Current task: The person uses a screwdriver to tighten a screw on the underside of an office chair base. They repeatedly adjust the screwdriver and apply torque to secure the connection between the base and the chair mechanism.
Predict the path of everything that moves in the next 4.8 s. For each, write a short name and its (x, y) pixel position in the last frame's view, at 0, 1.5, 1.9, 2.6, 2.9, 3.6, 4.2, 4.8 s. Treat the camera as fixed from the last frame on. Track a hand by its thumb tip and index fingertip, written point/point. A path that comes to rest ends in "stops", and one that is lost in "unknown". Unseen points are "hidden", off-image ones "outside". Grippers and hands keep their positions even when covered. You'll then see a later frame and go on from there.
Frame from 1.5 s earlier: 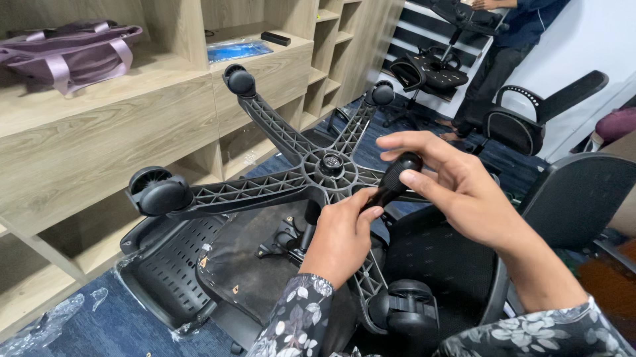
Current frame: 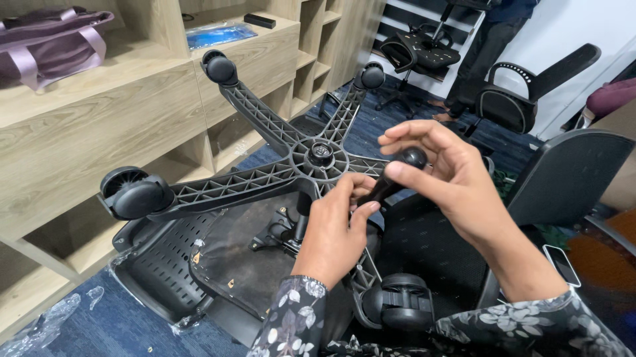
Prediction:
black-handled screwdriver: (388, 184) (370, 176) (373, 170) (376, 172) (380, 170) (373, 171) (370, 179) (365, 182)
left hand: (373, 204)/(370, 186) (363, 198)/(360, 176) (384, 203)/(361, 163) (378, 198)/(355, 160) (364, 190)/(364, 168) (362, 195)/(359, 168) (357, 202)/(355, 164) (363, 204)/(355, 163)
right hand: (391, 172)/(389, 136) (391, 191)/(373, 138) (379, 165)/(379, 131) (377, 167)/(383, 138) (391, 165)/(374, 132) (391, 175)/(378, 136) (391, 182)/(379, 136) (389, 182)/(372, 142)

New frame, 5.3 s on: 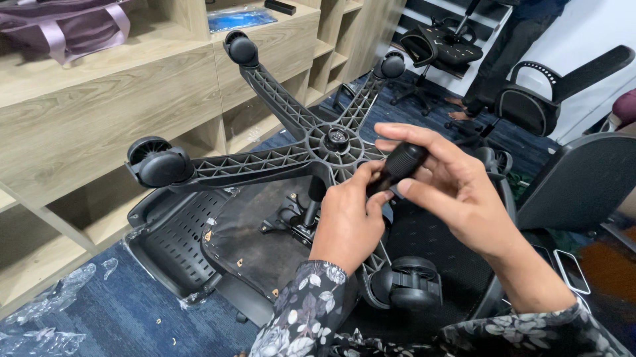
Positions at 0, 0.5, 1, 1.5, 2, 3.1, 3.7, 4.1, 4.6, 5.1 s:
black-handled screwdriver: (391, 175) (396, 172) (400, 168) (407, 168) (403, 178) (404, 179) (400, 170) (404, 180) (403, 179) (445, 184)
left hand: (385, 191)/(383, 161) (386, 192)/(385, 168) (383, 184)/(389, 164) (371, 232)/(320, 198) (364, 234)/(327, 197) (363, 234)/(357, 213) (362, 234)/(354, 213) (361, 234)/(353, 214) (363, 237)/(353, 214) (358, 246)/(360, 228)
right hand: (402, 189)/(389, 133) (401, 164)/(418, 132) (414, 167)/(416, 112) (407, 167)/(417, 133) (415, 161)/(432, 132) (426, 167)/(425, 128) (418, 166)/(418, 109) (405, 155)/(431, 154) (418, 174)/(416, 138) (477, 144)/(479, 111)

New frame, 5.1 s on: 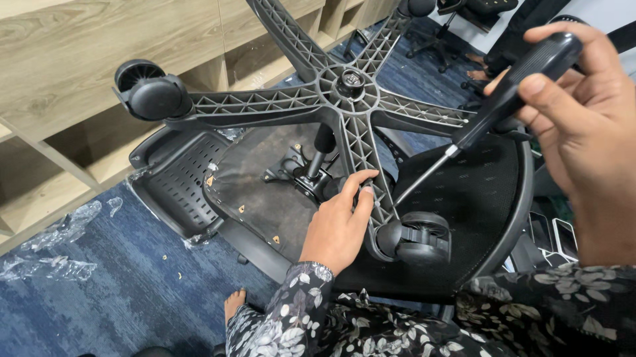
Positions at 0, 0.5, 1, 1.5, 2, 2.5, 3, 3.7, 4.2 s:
black-handled screwdriver: (479, 125) (442, 138) (434, 131) (426, 120) (420, 117) (423, 119) (429, 123) (436, 128) (443, 120)
left hand: (370, 190)/(373, 172) (375, 181)/(383, 162) (413, 167)/(405, 159) (418, 167)/(405, 144) (402, 152)/(408, 129) (417, 147)/(417, 122) (426, 151)/(424, 140) (421, 160)/(424, 142) (430, 150)/(434, 135)
right hand: (528, 77)/(538, 35) (477, 121)/(468, 64) (451, 107)/(450, 65) (446, 92)/(470, 53) (442, 77)/(436, 29) (469, 51)/(457, 49) (460, 71)/(460, 54) (470, 89)/(477, 45) (456, 111)/(471, 63)

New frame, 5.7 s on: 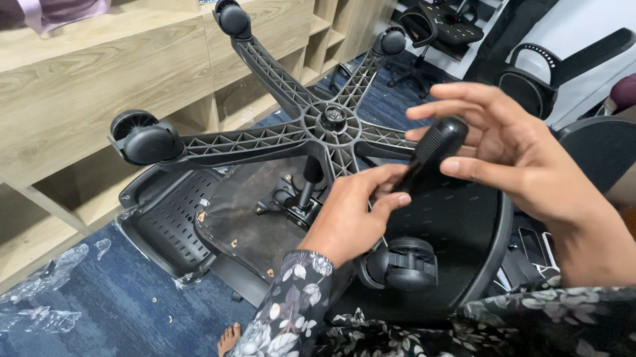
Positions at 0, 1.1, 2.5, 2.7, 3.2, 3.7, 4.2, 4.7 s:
black-handled screwdriver: (418, 167) (425, 157) (418, 157) (421, 158) (426, 162) (432, 150) (434, 156) (435, 185)
left hand: (404, 197)/(403, 167) (425, 188)/(409, 144) (442, 197)/(427, 164) (445, 189)/(441, 160) (439, 191)/(430, 201) (440, 178)/(430, 155) (444, 179)/(432, 146) (458, 201)/(452, 188)
right hand: (449, 166)/(435, 96) (425, 159)/(436, 120) (400, 136)/(389, 113) (388, 142)/(373, 124) (401, 175)/(399, 181) (394, 129)/(399, 153) (395, 164)/(414, 167) (446, 113)/(481, 155)

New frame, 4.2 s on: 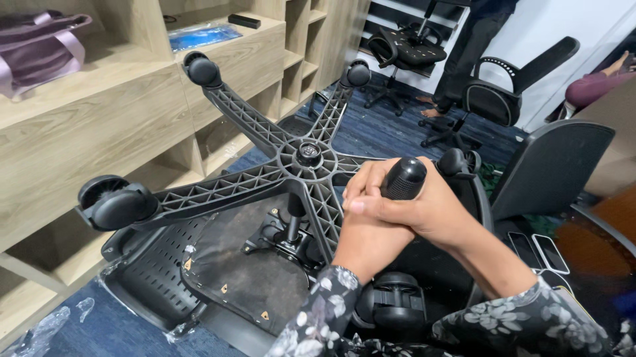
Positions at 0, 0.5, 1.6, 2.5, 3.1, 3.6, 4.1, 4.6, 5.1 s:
black-handled screwdriver: (399, 192) (402, 223) (385, 221) (390, 219) (381, 218) (383, 211) (407, 208) (386, 212) (406, 202)
left hand: (415, 211)/(399, 179) (430, 232)/(423, 219) (406, 213)/(393, 205) (410, 212)/(396, 212) (411, 221)/(396, 225) (405, 217)/(392, 219) (430, 250)/(421, 221) (408, 231)/(393, 210) (431, 228)/(417, 212)
right hand: (358, 208)/(377, 208) (395, 160)/(435, 195) (356, 163)/(394, 200) (371, 172)/(405, 189) (351, 168)/(395, 197) (361, 133)/(380, 177) (405, 230)/(420, 226) (361, 138)/(384, 174) (403, 190)/(421, 200)

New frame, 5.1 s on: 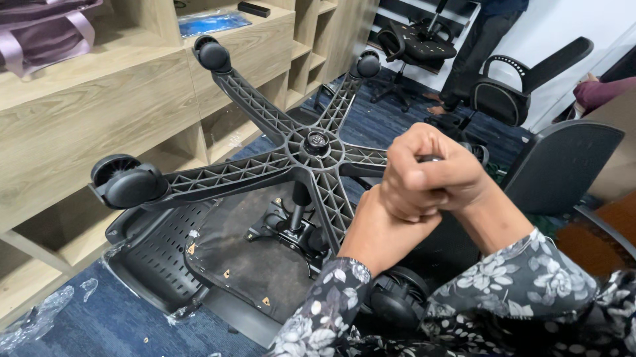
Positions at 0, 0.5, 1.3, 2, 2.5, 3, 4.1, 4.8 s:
black-handled screwdriver: (414, 190) (403, 213) (385, 206) (388, 193) (384, 213) (368, 203) (390, 189) (388, 188)
left hand: (437, 217)/(424, 202) (430, 219)/(414, 221) (394, 219)/(383, 210) (372, 203)/(392, 195) (351, 197)/(367, 203) (334, 184)/(362, 206) (401, 205)/(381, 191) (408, 211)/(382, 177)
right hand: (415, 176)/(432, 187) (429, 153)/(442, 171) (399, 140)/(406, 168) (423, 159)/(382, 147) (440, 155)/(368, 159) (378, 192)/(373, 160) (393, 176)/(430, 140) (407, 168)/(399, 126)

